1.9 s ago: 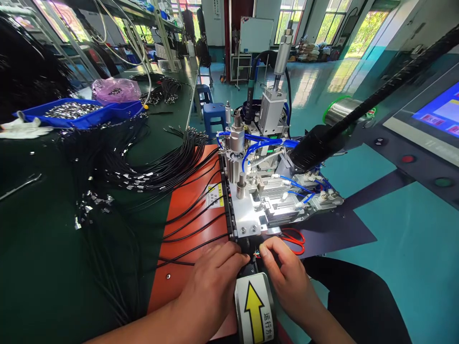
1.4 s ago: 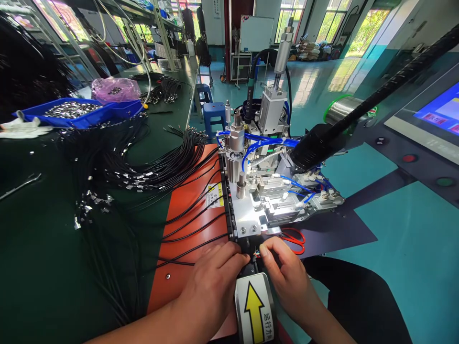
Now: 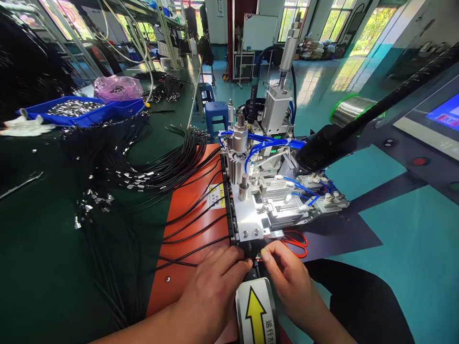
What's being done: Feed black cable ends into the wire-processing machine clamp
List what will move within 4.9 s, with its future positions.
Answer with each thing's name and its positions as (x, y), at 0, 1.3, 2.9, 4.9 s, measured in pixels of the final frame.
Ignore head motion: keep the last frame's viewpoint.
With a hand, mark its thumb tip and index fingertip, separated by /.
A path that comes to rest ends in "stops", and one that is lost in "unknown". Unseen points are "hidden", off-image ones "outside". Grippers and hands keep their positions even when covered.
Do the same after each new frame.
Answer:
single black cable: (177, 263) (174, 263) (173, 265) (192, 253)

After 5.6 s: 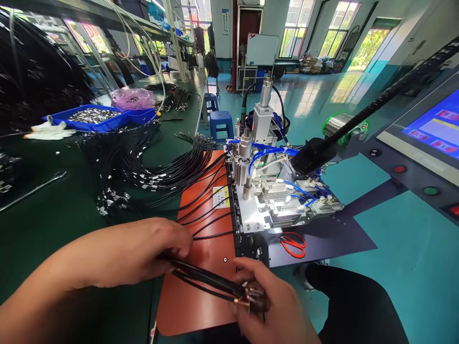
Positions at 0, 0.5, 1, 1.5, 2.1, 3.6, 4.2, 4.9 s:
bundle of black cables: (190, 271) (183, 282) (195, 303) (168, 266) stops
left hand: (174, 258)/(178, 267) (177, 260)/(201, 274) (211, 280)/(222, 285) (254, 270)/(260, 271) (253, 261)/(249, 270) (252, 262)/(247, 271) (254, 263)/(247, 272) (252, 261)/(255, 261)
right hand: (239, 306)/(230, 264) (252, 313)/(241, 296) (270, 318)/(258, 285) (273, 284)/(272, 265) (273, 274)/(269, 257) (266, 261)/(264, 270) (273, 252)/(271, 263) (266, 245)/(266, 261)

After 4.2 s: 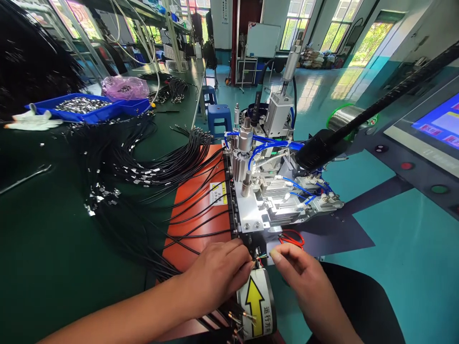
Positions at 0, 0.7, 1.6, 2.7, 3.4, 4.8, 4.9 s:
left hand: (252, 264)/(245, 273) (251, 261)/(253, 261) (239, 260)/(254, 257) (232, 268)/(253, 256) (237, 269)/(254, 255) (244, 266)/(256, 257) (244, 266)/(255, 257)
right hand: (272, 252)/(270, 264) (265, 245)/(265, 261) (263, 243)/(261, 255) (262, 243)/(260, 255) (267, 246)/(265, 257) (263, 249)/(258, 254) (263, 250)/(258, 253)

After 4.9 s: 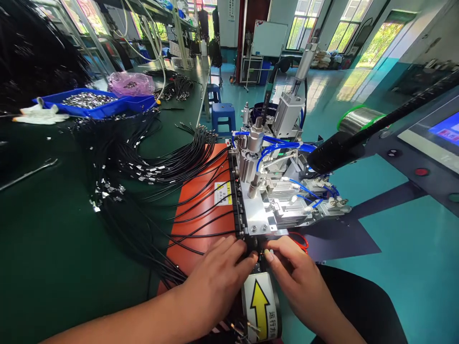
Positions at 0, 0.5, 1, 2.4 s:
single black cable: (189, 250) (189, 250) (188, 250) (196, 238)
left hand: (250, 268)/(260, 260) (250, 268)/(263, 260) (241, 268)/(264, 257) (232, 272)/(241, 270)

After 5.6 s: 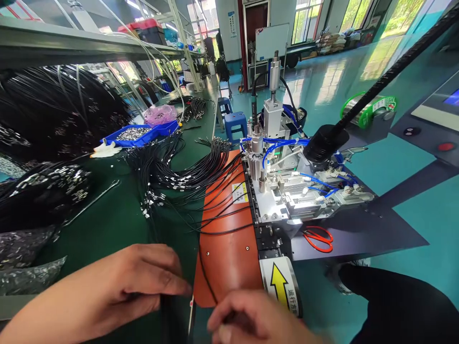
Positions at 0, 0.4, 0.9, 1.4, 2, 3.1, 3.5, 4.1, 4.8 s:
bundle of black cables: (166, 301) (226, 287) (200, 252) stops
single black cable: (206, 277) (229, 245) (213, 249) (216, 247) (215, 248) (215, 243) stops
left hand: (171, 299)/(194, 310) (245, 302)/(252, 282) (272, 249)/(273, 255) (271, 254)/(269, 261) (270, 251)/(267, 261) (270, 254)/(270, 262) stops
right hand: (233, 327)/(217, 317) (280, 253)/(272, 251) (289, 257)/(289, 245) (291, 262)/(287, 246) (290, 262)/(283, 245) (282, 254)/(278, 259) (295, 253)/(291, 251) (292, 256)/(286, 248) (292, 249)/(288, 251)

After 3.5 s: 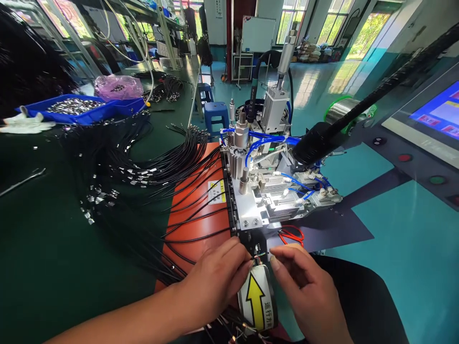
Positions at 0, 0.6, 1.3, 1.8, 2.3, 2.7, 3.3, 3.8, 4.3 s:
left hand: (250, 263)/(248, 272) (250, 264)/(251, 274) (249, 266)/(250, 275) (249, 266)/(249, 275) (250, 265)/(250, 274) (243, 262)/(252, 261) (241, 257)/(248, 257) (239, 257)/(248, 259) (238, 258)/(245, 262)
right hand: (274, 262)/(270, 258) (271, 265)/(265, 257) (272, 259)/(266, 259) (266, 253)/(264, 267) (264, 250)/(265, 266) (264, 244)/(263, 259) (263, 241)/(262, 252) stops

